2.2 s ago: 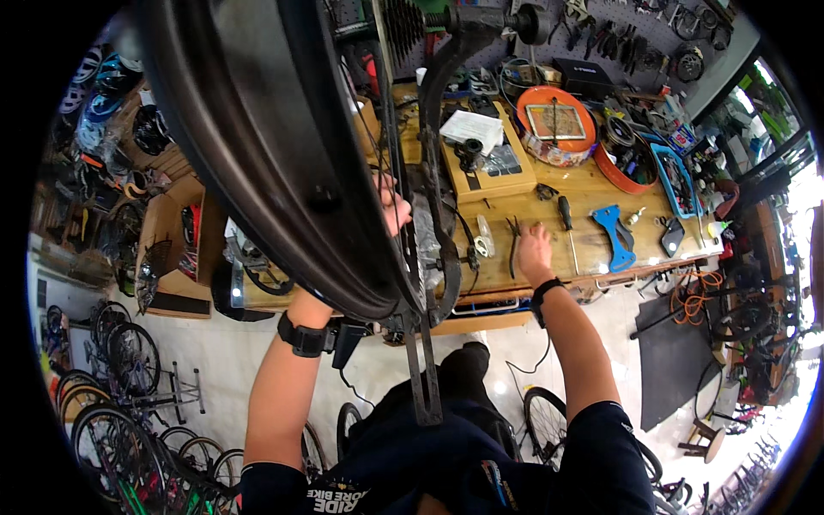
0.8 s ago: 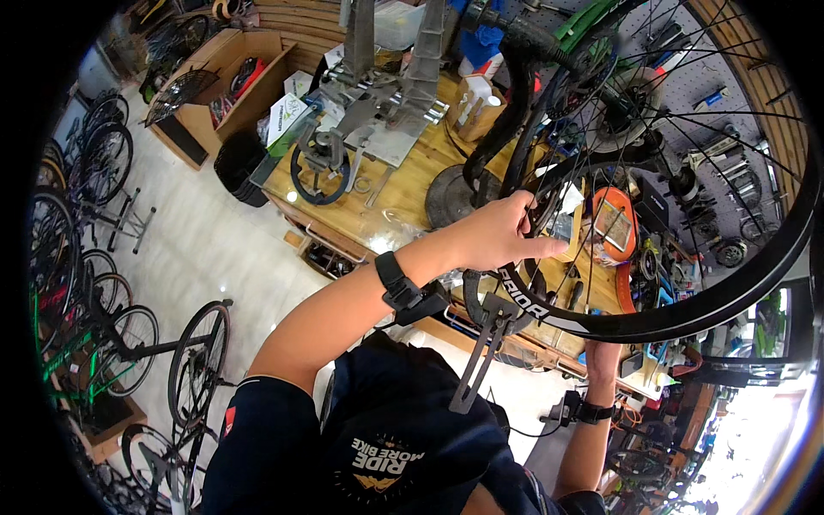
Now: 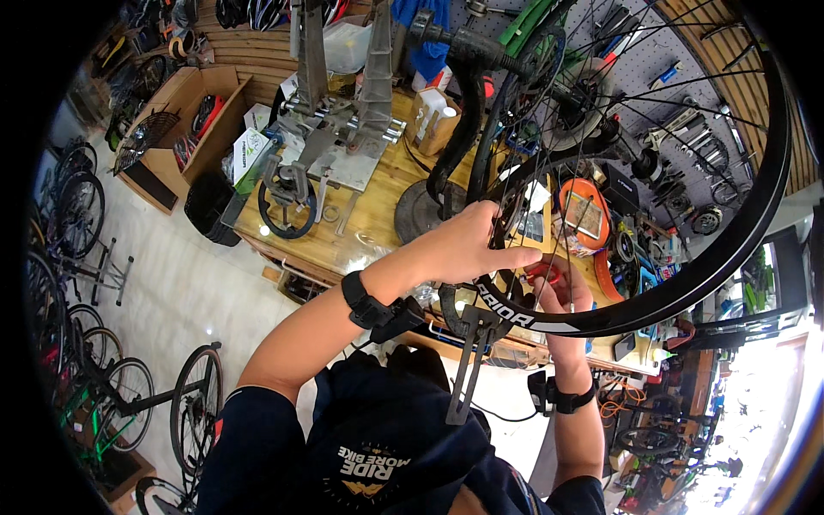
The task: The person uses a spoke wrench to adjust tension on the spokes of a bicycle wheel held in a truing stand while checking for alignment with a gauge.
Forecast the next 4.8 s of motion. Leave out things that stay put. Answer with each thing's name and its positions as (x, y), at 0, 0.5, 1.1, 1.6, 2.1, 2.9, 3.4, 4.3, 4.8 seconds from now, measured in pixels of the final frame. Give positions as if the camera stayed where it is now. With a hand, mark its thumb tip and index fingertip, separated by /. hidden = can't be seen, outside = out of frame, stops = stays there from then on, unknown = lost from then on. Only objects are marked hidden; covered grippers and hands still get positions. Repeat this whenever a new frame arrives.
black Warrior bicycle wheel: (624, 148) (622, 164) (619, 165) (618, 165) (617, 156) (612, 154) (613, 155) (630, 166) (626, 168)
red spoke wrench: (546, 272) (534, 269) (555, 283) (544, 277) (533, 277) (521, 279) (513, 281) (509, 259) (522, 274)
left hand: (534, 261)/(498, 221) (562, 250)/(509, 242) (621, 247)/(591, 238) (527, 256)/(511, 240) (568, 254)/(562, 225) (562, 258)/(556, 229) (562, 257)/(554, 232) (520, 272)/(501, 259) (524, 276)/(545, 271)
right hand: (539, 279)/(545, 252) (522, 263)/(524, 247) (551, 282)/(548, 269) (542, 277)/(542, 257) (535, 266)/(533, 247) (535, 243)/(516, 246) (509, 276)/(510, 264) (519, 280)/(525, 266) (520, 280)/(515, 264)

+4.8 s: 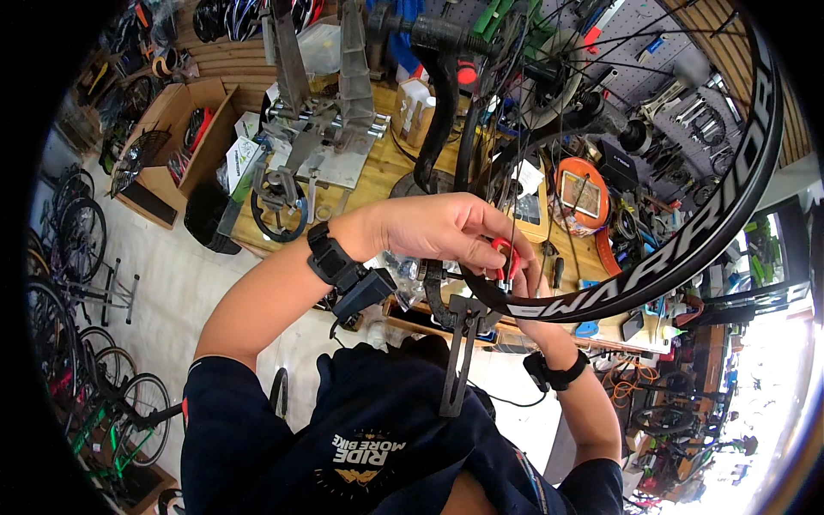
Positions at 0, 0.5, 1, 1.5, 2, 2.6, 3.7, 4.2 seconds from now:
red spoke wrench: (505, 260) (516, 255) (497, 240) (490, 248) (492, 244) (491, 248) (521, 245) (506, 255)
left hand: (505, 263)/(531, 255) (535, 263)/(534, 262) (507, 253)/(474, 250) (496, 263)/(514, 256) (499, 266)/(487, 252) (506, 201)/(483, 206) (526, 213)/(501, 190) (528, 217)/(502, 181)
right hand: (512, 266)/(507, 250) (510, 270)/(508, 255) (554, 253)/(544, 246) (560, 315)/(603, 249) (569, 322)/(590, 274) (492, 250)/(497, 251) (528, 218)/(522, 227) (514, 239)/(504, 235)

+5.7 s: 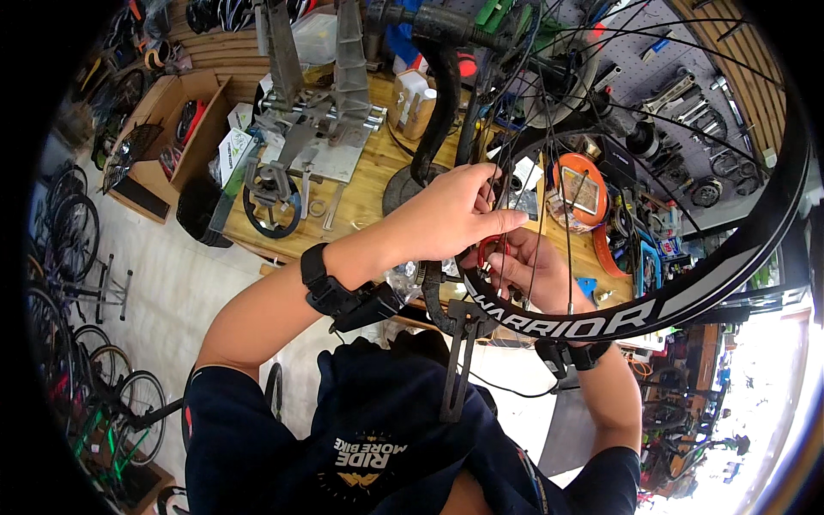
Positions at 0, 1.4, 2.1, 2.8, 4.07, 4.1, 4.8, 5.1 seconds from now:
red spoke wrench: (491, 252) (493, 258) (492, 256) (487, 252) (500, 245) (499, 243) (498, 251) (508, 264)
left hand: (519, 220)/(499, 177) (486, 279)/(472, 269) (516, 195)/(486, 185) (515, 213)/(493, 193) (507, 251)/(488, 244) (508, 249)/(493, 239) (506, 262)/(520, 254) (509, 268)/(525, 261)
right hand: (489, 255)/(480, 245) (498, 246)/(502, 250) (479, 252)/(490, 244) (490, 256)/(492, 263) (525, 285)/(519, 267) (523, 286)/(517, 268) (523, 280)/(521, 268) (529, 285)/(528, 272)

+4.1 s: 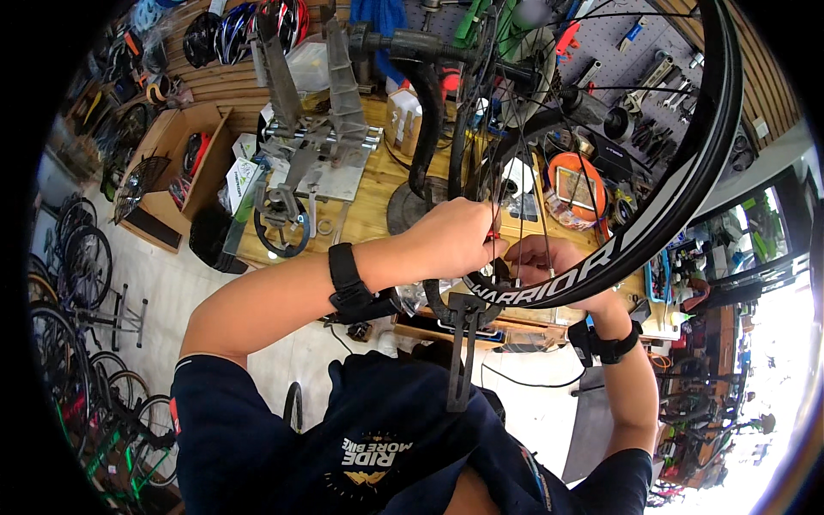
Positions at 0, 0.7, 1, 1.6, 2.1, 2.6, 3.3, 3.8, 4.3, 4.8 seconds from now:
left hand: (500, 243)/(486, 237) (497, 254)/(511, 247) (498, 257)/(515, 251) (493, 251)/(475, 226) (504, 206)/(477, 165) (491, 206)/(475, 166) (490, 206)/(472, 163) (492, 205)/(474, 164) (492, 206)/(474, 163) (494, 241)/(472, 234)
right hand: (519, 278)/(513, 262) (519, 272)/(516, 261) (525, 277)/(523, 264) (489, 236)/(487, 238) (495, 224)/(494, 227) (502, 234)/(497, 230) (484, 240)/(494, 233) (472, 251)/(488, 230) (475, 257)/(484, 233) (484, 255)/(486, 237)

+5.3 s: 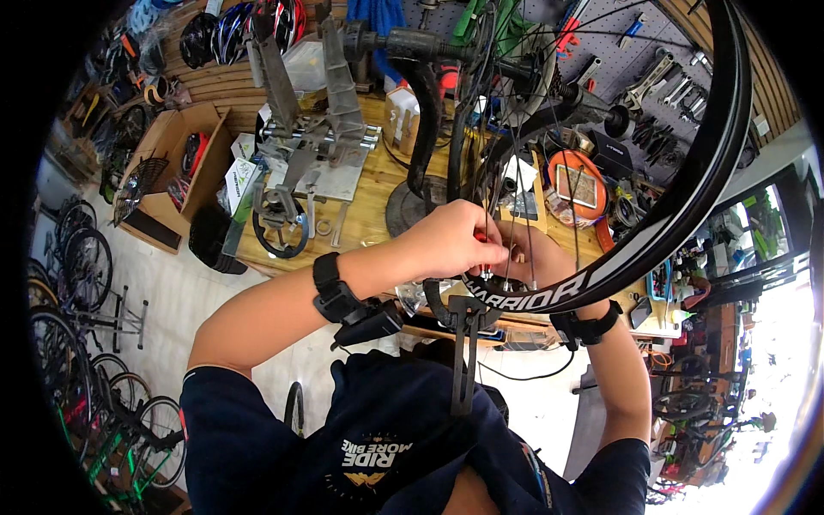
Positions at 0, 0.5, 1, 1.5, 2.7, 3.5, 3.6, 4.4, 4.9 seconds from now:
left hand: (500, 253)/(493, 248) (487, 244)/(506, 244) (500, 254)/(482, 249) (489, 256)/(468, 239) (485, 208)/(467, 180) (484, 205)/(467, 174) (483, 205)/(467, 173) (478, 203)/(462, 166) (507, 251)/(476, 249)
right hand: (491, 268)/(483, 238) (479, 256)/(476, 213) (478, 251)/(472, 220) (491, 238)/(486, 234) (496, 247)/(487, 238) (474, 247)/(481, 250) (477, 247)/(480, 249) (479, 251)/(476, 252) (490, 268)/(483, 251)

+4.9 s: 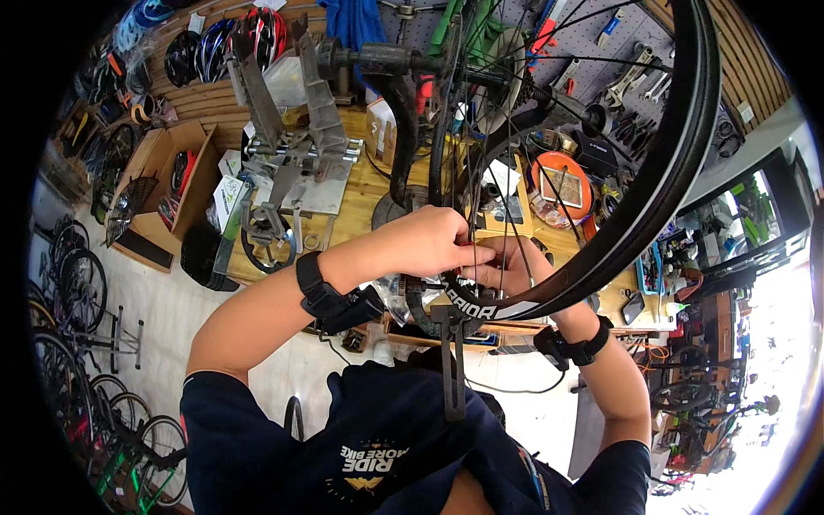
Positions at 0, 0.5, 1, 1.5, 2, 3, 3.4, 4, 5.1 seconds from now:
black Warrior bicycle wheel: (569, 144) (563, 143) (567, 139) (564, 132) (568, 135) (571, 131) (571, 122) (568, 122) (574, 140)
red spoke wrench: (463, 261) (461, 247) (485, 266) (470, 252) (476, 251) (471, 245) (468, 248) (468, 252) (474, 260)
left hand: (487, 258)/(458, 257) (481, 256)/(462, 253) (485, 254)/(508, 260) (491, 262)/(465, 258) (495, 265)/(484, 266) (489, 271)/(456, 259) (474, 258)/(449, 250) (478, 233)/(448, 171) (486, 237)/(456, 191)
right hand: (472, 275)/(465, 259) (465, 213)/(458, 201) (463, 227)/(451, 218) (455, 213)/(450, 212) (460, 209)/(453, 211) (476, 211)/(469, 214) (468, 242)/(466, 250) (465, 234)/(465, 237) (474, 242)/(472, 235)

